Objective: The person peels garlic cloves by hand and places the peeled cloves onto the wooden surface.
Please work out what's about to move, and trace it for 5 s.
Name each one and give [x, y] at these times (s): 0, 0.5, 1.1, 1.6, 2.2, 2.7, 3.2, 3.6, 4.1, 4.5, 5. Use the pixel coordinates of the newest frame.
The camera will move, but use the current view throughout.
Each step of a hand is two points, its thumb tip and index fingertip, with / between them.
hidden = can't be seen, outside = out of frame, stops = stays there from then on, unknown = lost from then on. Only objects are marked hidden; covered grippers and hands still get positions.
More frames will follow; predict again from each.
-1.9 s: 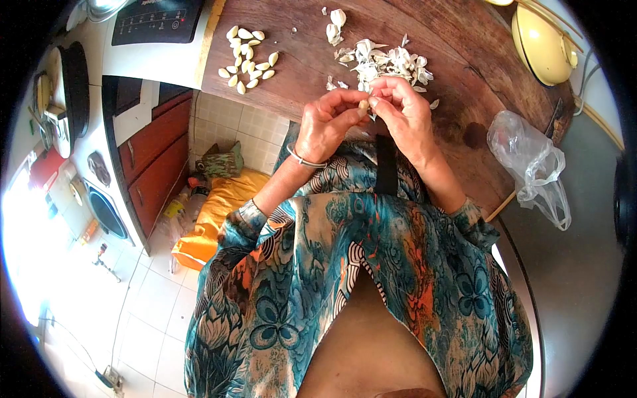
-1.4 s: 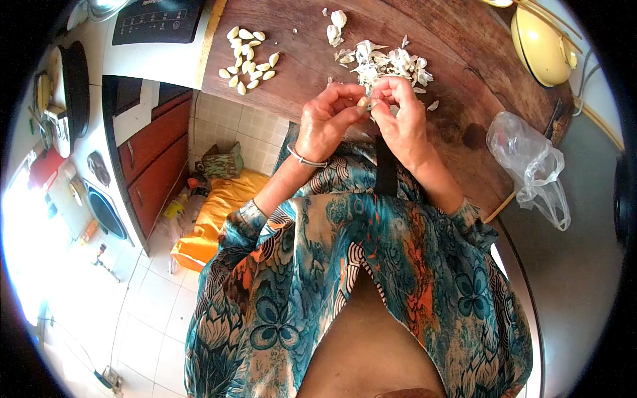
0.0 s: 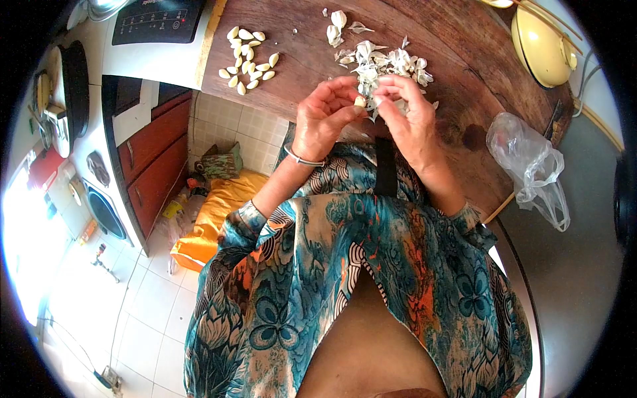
garlic clove: [360, 101] [358, 103] [364, 100] [359, 97] [357, 98] [358, 100] [359, 101] [359, 104] [355, 99] [302, 67] [259, 7]
left hand: [360, 107]/[355, 82] [356, 108]/[359, 82] [361, 109]/[353, 78] [356, 101]/[359, 89] [349, 99]/[353, 88] [349, 101]/[354, 90] [348, 100]/[355, 88] [349, 103]/[355, 89] [346, 97]/[355, 86] [303, 65]/[306, 58] [265, 33]/[263, 29]

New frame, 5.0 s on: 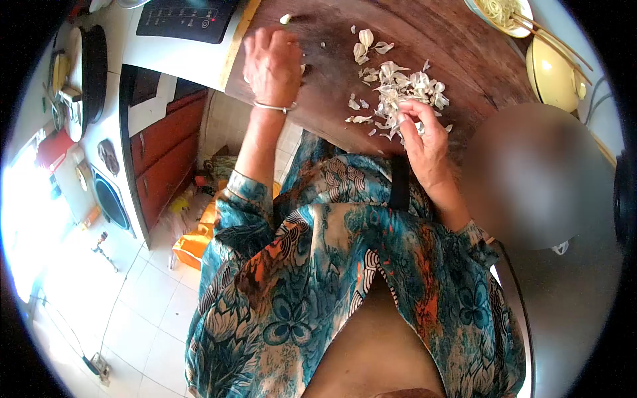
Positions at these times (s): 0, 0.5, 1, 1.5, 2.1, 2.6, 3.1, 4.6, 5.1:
garlic clove: [359, 52] [377, 77] [391, 123] [410, 132] [400, 117] [397, 122] [398, 121] [398, 129] [403, 126]
left hand: [297, 45]/[296, 40] [379, 82]/[373, 74] [394, 132]/[391, 121] [408, 139]/[408, 129] [395, 119]/[396, 113] [393, 123]/[397, 116] [388, 116]/[391, 111] [397, 136]/[399, 127] [399, 133]/[400, 124]
right hand: [403, 116]/[405, 104] [405, 109]/[410, 95] [402, 125]/[402, 117] [415, 137]/[417, 126] [404, 126]/[413, 112] [411, 127]/[413, 111] [412, 125]/[413, 113] [405, 130]/[412, 123] [413, 128]/[422, 122]

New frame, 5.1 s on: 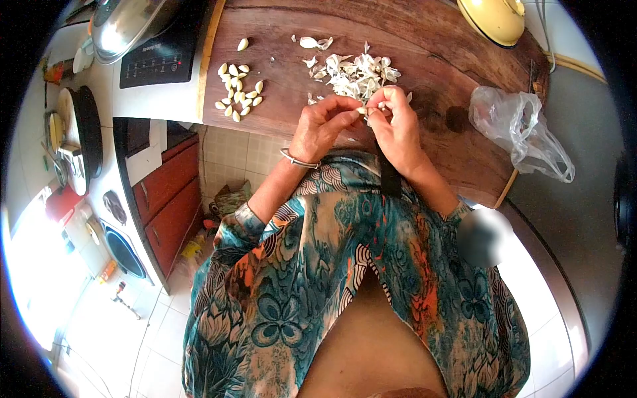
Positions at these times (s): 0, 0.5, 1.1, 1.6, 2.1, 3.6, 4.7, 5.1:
garlic clove: [361, 110] [363, 114] [355, 107] [360, 114] [360, 111] [353, 104] [356, 104] [288, 84]
left hand: [358, 116]/[358, 109] [361, 120]/[355, 108] [353, 114]/[352, 98] [350, 108]/[350, 94] [354, 108]/[360, 104] [341, 95]/[350, 95] [343, 100]/[355, 97] [281, 84]/[287, 80]
right hand: [371, 108]/[376, 99] [371, 107]/[376, 99] [372, 103]/[377, 84] [372, 106]/[374, 91] [369, 105]/[374, 94] [357, 115]/[358, 99] [368, 112]/[365, 102] [378, 102]/[373, 89]

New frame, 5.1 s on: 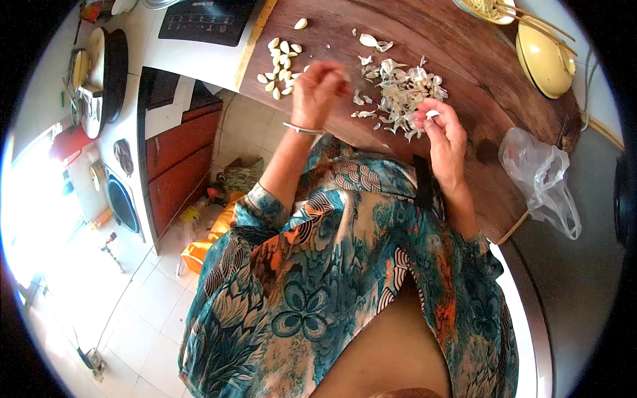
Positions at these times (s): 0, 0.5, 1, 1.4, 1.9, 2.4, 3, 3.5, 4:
small garlic clove: [432, 114] [414, 111] [416, 117] [420, 119] [420, 121] [418, 117] [420, 115] [420, 121] [416, 120]
left hand: [337, 72]/[342, 70] [398, 100]/[401, 91] [408, 106]/[410, 107] [413, 113]/[413, 112] [414, 117]/[414, 114] [412, 113]/[413, 111] [412, 109]/[416, 107] [411, 112]/[415, 113] [408, 113]/[412, 114]

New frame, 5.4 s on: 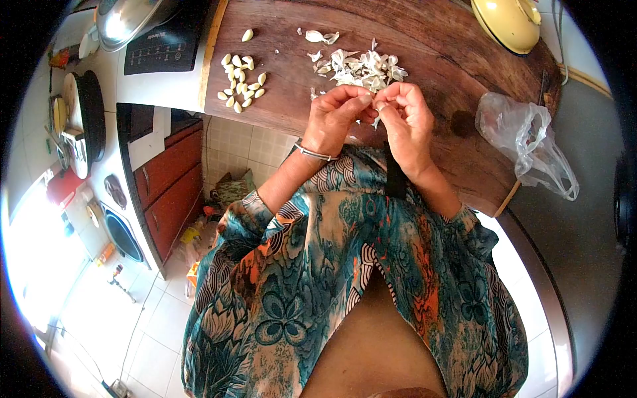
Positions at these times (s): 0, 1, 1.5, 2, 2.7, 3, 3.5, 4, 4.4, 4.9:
left hand: [364, 98]/[370, 93] [357, 92]/[364, 90] [364, 104]/[368, 97] [367, 107]/[369, 100] [364, 104]/[365, 97] [360, 100]/[362, 90] [370, 110]/[366, 88] [360, 100]/[363, 95] stops

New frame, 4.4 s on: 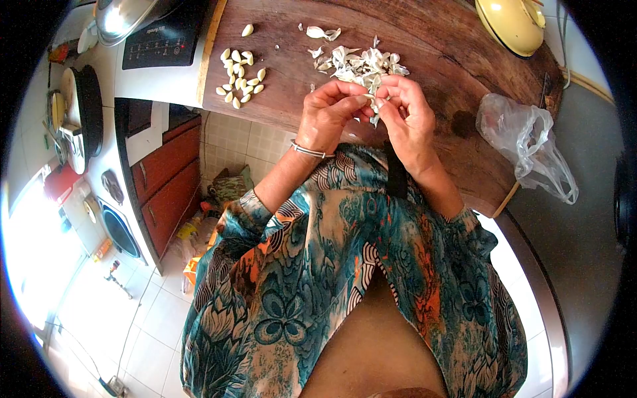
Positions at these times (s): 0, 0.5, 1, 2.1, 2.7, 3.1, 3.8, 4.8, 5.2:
small garlic clove: [369, 98] [373, 102] [375, 102] [373, 97] [366, 93] [330, 79] hidden hidden hidden
left hand: [358, 97]/[362, 91] [360, 99]/[368, 96] [370, 102]/[374, 95] [358, 96]/[371, 89] [357, 94]/[365, 88] [319, 76]/[324, 74] [308, 60]/[309, 57] [381, 96]/[379, 87] [372, 93]/[370, 77]
right hand: [380, 101]/[387, 79] [382, 101]/[385, 92] [383, 103]/[388, 92] [386, 100]/[393, 88] [397, 93]/[404, 78] [400, 91]/[400, 77] [404, 78]/[390, 65] [396, 75]/[374, 60] [393, 82]/[391, 69]

